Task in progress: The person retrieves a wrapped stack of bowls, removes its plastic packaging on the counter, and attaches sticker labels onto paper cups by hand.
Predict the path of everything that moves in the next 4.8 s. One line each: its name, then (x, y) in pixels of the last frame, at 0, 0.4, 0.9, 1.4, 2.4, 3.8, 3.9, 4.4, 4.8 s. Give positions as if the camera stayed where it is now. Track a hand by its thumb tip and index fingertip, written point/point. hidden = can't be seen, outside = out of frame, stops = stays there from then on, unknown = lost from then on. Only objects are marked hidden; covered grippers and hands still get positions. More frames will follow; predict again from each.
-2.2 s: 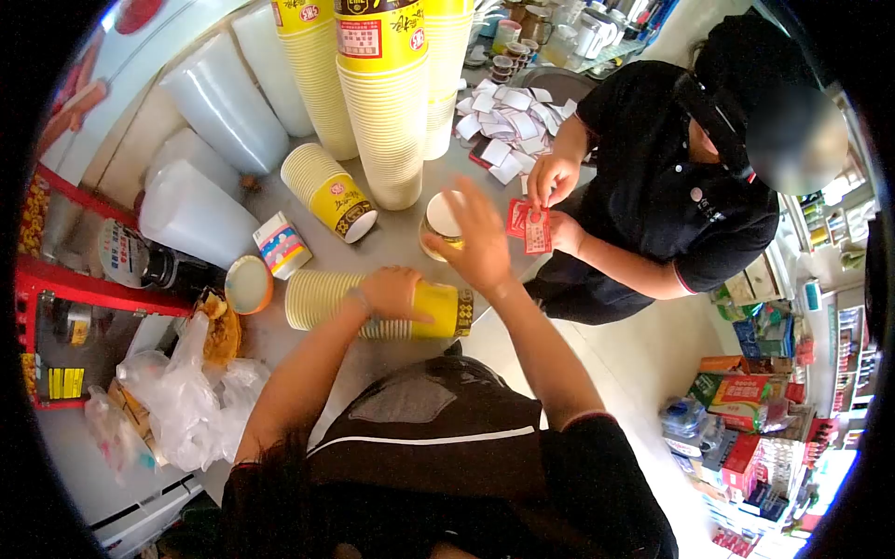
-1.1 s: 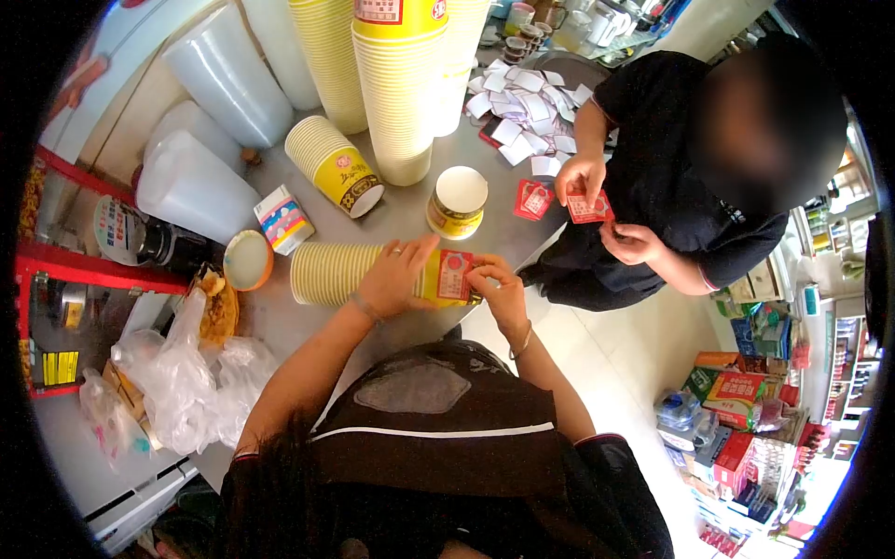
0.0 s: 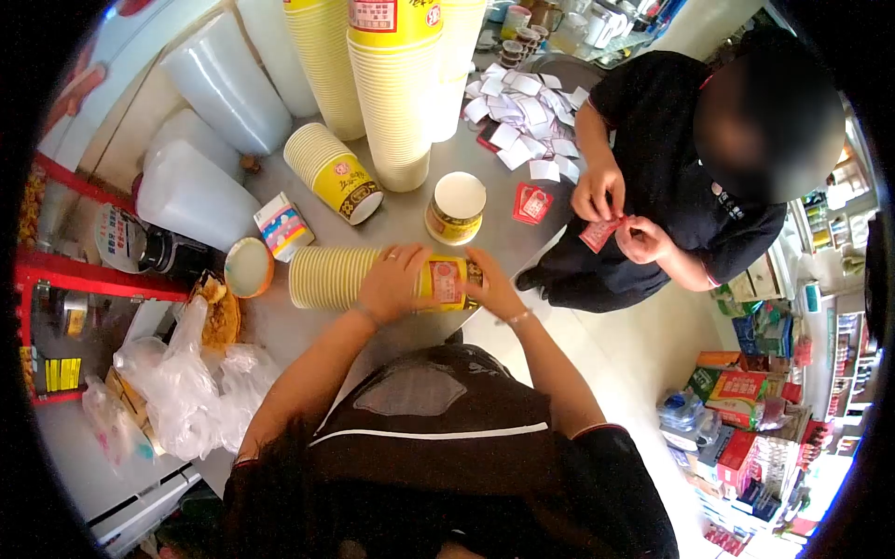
nested stack of yellow paper cups: (362, 279) (362, 274) (372, 283) (377, 274) hidden (373, 271) (371, 270) (370, 272) (381, 284)
yellow paper cup: (449, 284) (448, 290) (511, 217) (465, 205) stops
yellow paper cup: hidden hidden (443, 290) (457, 284) hidden (456, 281) (454, 282) (455, 288) (527, 231)
red sticker label: (446, 282) (441, 290) (489, 223) hidden hidden hidden hidden hidden hidden
red sticker label: (598, 232) (598, 232) (598, 232) (598, 232) (573, 222) (457, 282) (456, 279) (457, 287) (530, 237)
left hand: (435, 303)/(425, 245) (408, 311)/(423, 257) (411, 308)/(419, 255) (427, 308)/(431, 248) unknown
right hand: (456, 287)/(468, 248) (458, 314)/(469, 263) (512, 254)/(549, 193) (520, 215)/(548, 196) (572, 217)/(569, 227) (454, 277)/(459, 248) (459, 286)/(471, 249) (465, 312)/(479, 263) (534, 270)/(574, 206)

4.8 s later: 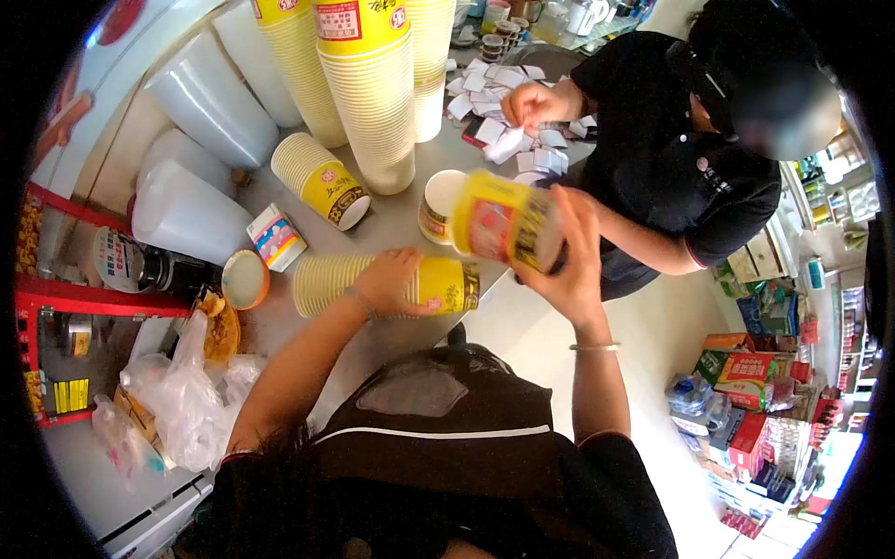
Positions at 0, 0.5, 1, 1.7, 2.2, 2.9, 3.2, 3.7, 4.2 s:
yellow paper cup: (509, 224) (452, 203) (452, 203) (452, 203) (452, 203) (452, 203) (452, 203) hidden hidden
yellow paper cup: (447, 286) (450, 286) (451, 286) (448, 280) (448, 281) (449, 288) (538, 272) (447, 200) (447, 200)
red sticker label: (557, 200) (553, 202) (551, 203) (446, 273) (445, 277) (445, 283) (536, 270) hidden hidden
red sticker label: hidden hidden hidden (564, 196) (564, 196) (564, 196) (564, 196) (564, 196) (523, 206)
left hand: (432, 310)/(416, 257) (428, 321)/(418, 269) (437, 315)/(420, 268) (436, 293)/(413, 251) (438, 295)/(415, 253) (410, 313)/(417, 261) (408, 308)/(407, 255) (412, 314)/(408, 260) (422, 320)/(411, 273)
right hand: (517, 262)/(552, 195) (490, 204)/(529, 177) (554, 192)/(553, 203) (451, 271)/(450, 269) (442, 291)/(438, 266) (457, 317)/(473, 266) (536, 303)/(563, 250) (449, 202)/(469, 160) (539, 211)/(536, 210)

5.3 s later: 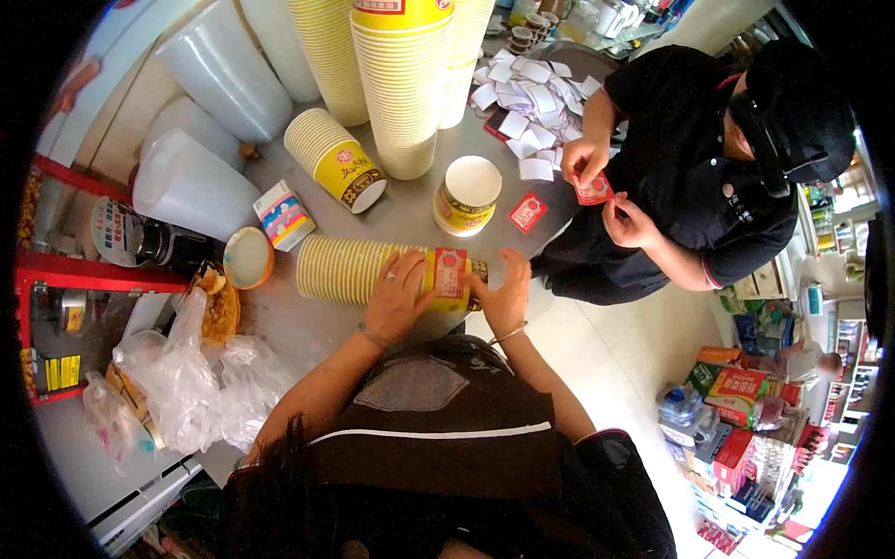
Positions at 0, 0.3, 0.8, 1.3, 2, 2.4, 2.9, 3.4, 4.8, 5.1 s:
yellow paper cup: (453, 279) (454, 281) (452, 283) (481, 290) (473, 182) stops
yellow paper cup: hidden hidden hidden (432, 277) (450, 274) (454, 284) (454, 274) (453, 275) (457, 278) (551, 250)
red sticker label: (450, 273) (449, 274) (447, 276) (483, 287) hidden hidden hidden hidden hidden hidden
red sticker label: (593, 189) (593, 189) (593, 189) (593, 189) (593, 189) (567, 199) (465, 275) (454, 278) (456, 283) (553, 259)
left hand: (432, 294)/(424, 263) (432, 294)/(424, 263) (413, 304)/(427, 255) (408, 303)/(423, 254) (436, 292)/(428, 241) (432, 307)/(428, 244) (436, 306)/(432, 251) (442, 296)/(428, 244) (416, 301)/(431, 244) (417, 295)/(423, 238)
right hand: (476, 273)/(492, 256) (435, 294)/(435, 266) (457, 313)/(474, 257) (488, 318)/(509, 267) (483, 191)/(506, 147) (575, 187)/(581, 192) (480, 270)/(477, 268) (469, 277)/(470, 273) (471, 311)/(486, 258) (559, 292)/(593, 227)

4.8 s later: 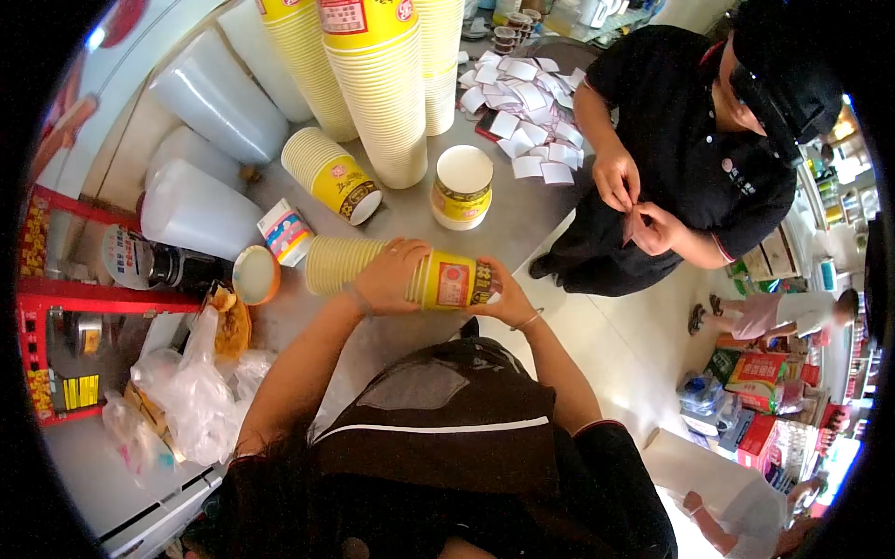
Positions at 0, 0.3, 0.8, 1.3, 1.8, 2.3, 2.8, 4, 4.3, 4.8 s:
nested stack of yellow paper cups: (375, 271) (378, 271) (379, 273) (390, 275) (393, 264) (389, 275) (388, 273) (385, 274) (382, 274) (372, 270)
yellow paper cup: (459, 281) (546, 245) (455, 169) stops
red sticker label: (452, 284) (537, 253) hidden hidden hidden hidden hidden hidden hidden hidden
red sticker label: (632, 224) (632, 224) (632, 224) (632, 224) (632, 224) (632, 224) (632, 224) (611, 221) (581, 225) (436, 251)
left hand: (417, 305)/(426, 248) (417, 299)/(419, 243) (420, 310)/(416, 248) (425, 318)/(436, 261) (428, 310)/(440, 256) (432, 304)/(429, 244) (432, 299)/(427, 240) (434, 299)/(425, 243) (437, 294)/(424, 239) (440, 285)/(415, 234)
right hand: (471, 312)/(484, 258) (552, 285)/(583, 217) (446, 196)/(469, 142) (468, 311)/(473, 255) (473, 276)/(476, 252) (468, 289)/(477, 236) (649, 250)/(637, 245) (605, 208)/(616, 203) (589, 223)/(583, 224) (455, 253)/(456, 251)

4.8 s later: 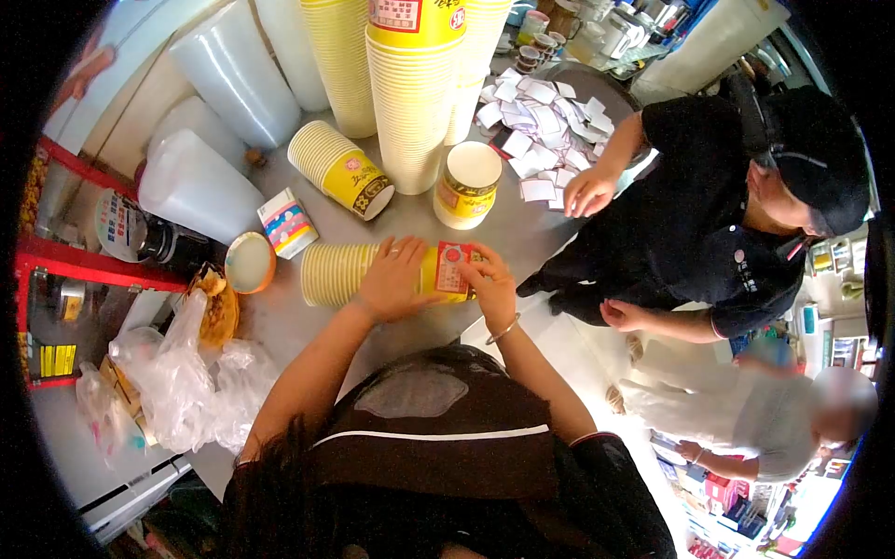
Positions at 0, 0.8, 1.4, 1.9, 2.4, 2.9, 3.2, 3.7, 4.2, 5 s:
nested stack of yellow paper cups: (375, 274) (377, 273) (373, 271) (375, 271) (382, 280) (382, 297) (394, 290) (402, 280) stops
yellow paper cup: (452, 271) (453, 274) (452, 281) (487, 286) (469, 169) (468, 178) stops
red sticker label: (454, 267) (448, 264) (449, 277) (488, 283) hidden hidden hidden hidden hidden hidden
left hand: (442, 297)/(422, 243) (439, 287)/(422, 238) (421, 305)/(421, 239) (412, 306)/(419, 250) (411, 315)/(418, 256) (394, 336)/(393, 274) (415, 315)/(405, 249) (420, 306)/(423, 244) (411, 296)/(417, 257) (416, 286)/(404, 245)
right hand: (460, 268)/(461, 265) (463, 270)/(482, 245) (457, 304)/(469, 253) (493, 312)/(505, 267) (472, 181)/(482, 124) (453, 337)/(475, 278) (467, 293)/(469, 275) (469, 292)/(484, 255) (444, 272)/(449, 251) (475, 268)/(468, 271)

